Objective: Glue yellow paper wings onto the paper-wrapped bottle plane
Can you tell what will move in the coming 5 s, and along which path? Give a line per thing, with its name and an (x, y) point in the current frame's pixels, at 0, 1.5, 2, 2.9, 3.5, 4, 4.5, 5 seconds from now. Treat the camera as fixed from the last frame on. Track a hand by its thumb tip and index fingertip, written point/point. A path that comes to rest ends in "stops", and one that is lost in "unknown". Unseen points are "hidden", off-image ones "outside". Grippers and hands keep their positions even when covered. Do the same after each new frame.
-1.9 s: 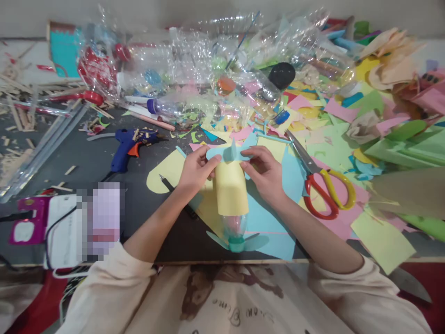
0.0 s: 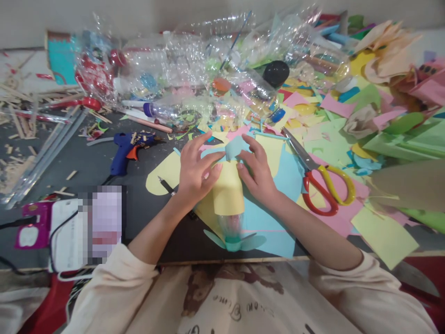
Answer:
paper-wrapped bottle plane: (229, 192) (229, 194) (223, 174) (223, 159) stops
yellow paper wing: (273, 152) (264, 158) (277, 151) (272, 150) (298, 151) (281, 159) (279, 163) (277, 163)
blue hot glue gun: (128, 146) (128, 146) (128, 146) (128, 146) (131, 142) (136, 134) (189, 156) (191, 159)
left hand: (219, 165)/(224, 154) (228, 176)/(231, 177) (233, 204)/(238, 181) (232, 183)/(250, 161) (137, 151)/(120, 143) (150, 149)/(126, 146) (199, 171)/(181, 154) (198, 173)/(184, 158)
right hand: (236, 166)/(227, 152) (269, 142)/(267, 141) (301, 142)/(299, 141) (285, 196)/(252, 193) (259, 164)/(259, 173) (257, 163)/(258, 177) (255, 165)/(255, 191) (257, 164)/(255, 194)

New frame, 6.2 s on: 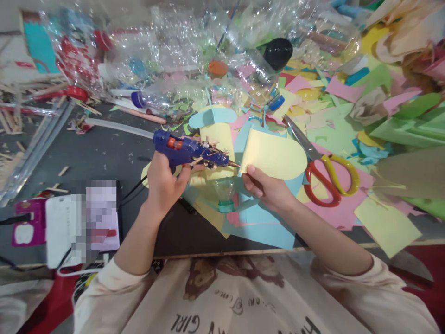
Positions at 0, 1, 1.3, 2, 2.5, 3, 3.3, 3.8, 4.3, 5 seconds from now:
yellow paper wing: (274, 155) (270, 160) (269, 161) (269, 162) (267, 164) (266, 165) (266, 165) (264, 165) (264, 166) (277, 154)
blue hot glue gun: (185, 150) (180, 148) (177, 147) (173, 145) (171, 144) (167, 143) (165, 141) (163, 140) (162, 139) (115, 138)
left hand: (184, 164)/(177, 150) (180, 161)/(174, 151) (180, 159)/(172, 147) (177, 157)/(168, 147) (177, 157)/(168, 145) (175, 156)/(166, 145) (174, 155)/(162, 142) (172, 154)/(161, 140) (172, 155)/(160, 142) (132, 160)/(113, 149)
right hand: (248, 162)/(249, 189) (241, 167)/(252, 195) (240, 169)/(255, 196) (239, 172)/(258, 199) (239, 172)/(259, 199) (238, 175)/(260, 200) (238, 177)/(259, 201) (237, 178)/(259, 201) (235, 179)/(258, 200) (249, 164)/(263, 187)

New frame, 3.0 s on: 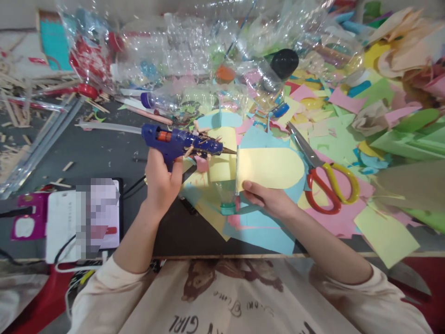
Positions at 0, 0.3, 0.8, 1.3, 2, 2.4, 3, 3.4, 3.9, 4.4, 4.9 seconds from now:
yellow paper wing: (270, 169) (270, 169) (268, 169) (268, 170) (281, 159) (282, 154) (282, 153) (278, 155) (272, 152) stops
blue hot glue gun: (175, 143) (172, 141) (171, 140) (170, 139) (122, 136) (139, 135) (123, 138) stops
left hand: (180, 157)/(172, 145) (179, 155)/(168, 142) (178, 154)/(167, 140) (177, 155)/(166, 142) (137, 158)/(118, 146) (151, 148)/(142, 135) (218, 170)/(222, 149) (221, 175)/(223, 150) stops
right hand: (243, 178)/(262, 204) (243, 180)/(262, 205) (241, 181)/(261, 205) (240, 182)/(261, 204) (253, 168)/(266, 191) (254, 162)/(264, 185) (252, 160)/(250, 157) (249, 165)/(245, 161) (243, 166)/(244, 172) stops

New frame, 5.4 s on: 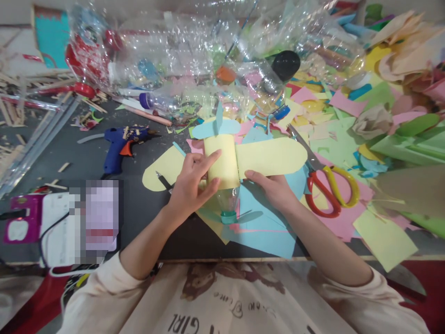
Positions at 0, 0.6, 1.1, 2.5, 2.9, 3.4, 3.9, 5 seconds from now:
right hand: (243, 172)/(243, 174) (238, 180)/(239, 180) (240, 175)/(248, 188) (238, 176)/(250, 190) (238, 177)/(248, 188) (239, 181)/(247, 187) (238, 180)/(244, 185) (242, 176)/(253, 187)

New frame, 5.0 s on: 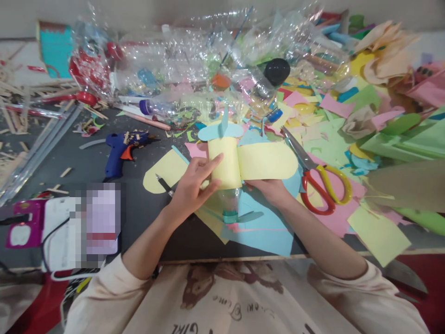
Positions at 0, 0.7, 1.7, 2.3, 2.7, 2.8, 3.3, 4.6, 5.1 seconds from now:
paper-wrapped bottle plane: (225, 167) (233, 162) stops
yellow paper wing: (268, 161) (261, 150) (261, 150) (261, 150) (261, 150) (261, 150) (261, 150) (261, 150) hidden
yellow paper wing: (164, 172) (185, 176) (221, 157) (264, 177) (271, 177) (272, 178) (303, 169) (296, 154) (283, 157)
blue hot glue gun: (122, 146) (122, 146) (122, 146) (122, 146) (122, 146) (122, 146) (122, 146) (131, 133) (189, 153)
black pen: (165, 186) (181, 203) (184, 213) stops
left hand: (219, 180)/(225, 154) (182, 164)/(193, 159) (211, 200)/(213, 170) (231, 218)/(251, 186) (224, 204)/(244, 182) (225, 205)/(246, 186) (157, 149)/(154, 140) (151, 164)/(124, 145) (196, 170)/(181, 155)
right hand: (240, 176)/(250, 187) (320, 158)/(317, 150) (245, 189)/(232, 176) (249, 206)/(235, 176) (258, 189)/(244, 167) (255, 193)/(241, 167) (270, 169)/(270, 155) (279, 151)/(278, 185) (261, 160)/(269, 194)

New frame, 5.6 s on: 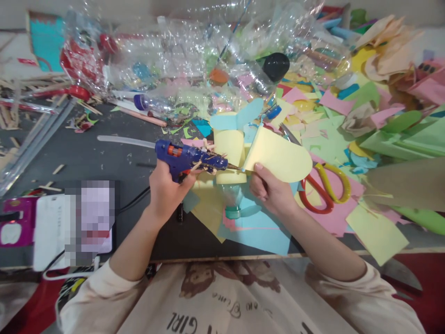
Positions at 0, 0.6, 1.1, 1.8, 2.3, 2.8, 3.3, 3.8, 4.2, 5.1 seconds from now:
yellow paper wing: (280, 156) (280, 157) (279, 158) (275, 161) (272, 164) (272, 165) (270, 166) (268, 167) stops
blue hot glue gun: (185, 158) (186, 159) (184, 157) (181, 156) (179, 154) (177, 153) (174, 152) (172, 151) (168, 149) (168, 150)
left hand: (194, 170)/(177, 156) (188, 173)/(176, 158) (184, 174)/(176, 158) (182, 171)/(174, 156) (183, 167)/(168, 148) (181, 166)/(167, 147) (180, 165)/(167, 147) (179, 164)/(166, 146) (176, 162)/(165, 150) (181, 163)/(166, 147)
right hand: (255, 160)/(264, 196) (254, 162)/(262, 197) (253, 163)/(261, 199) (249, 167)/(259, 202) (247, 171)/(258, 206) (246, 172)/(258, 207) (244, 174)/(258, 208) (243, 176)/(259, 210) stops

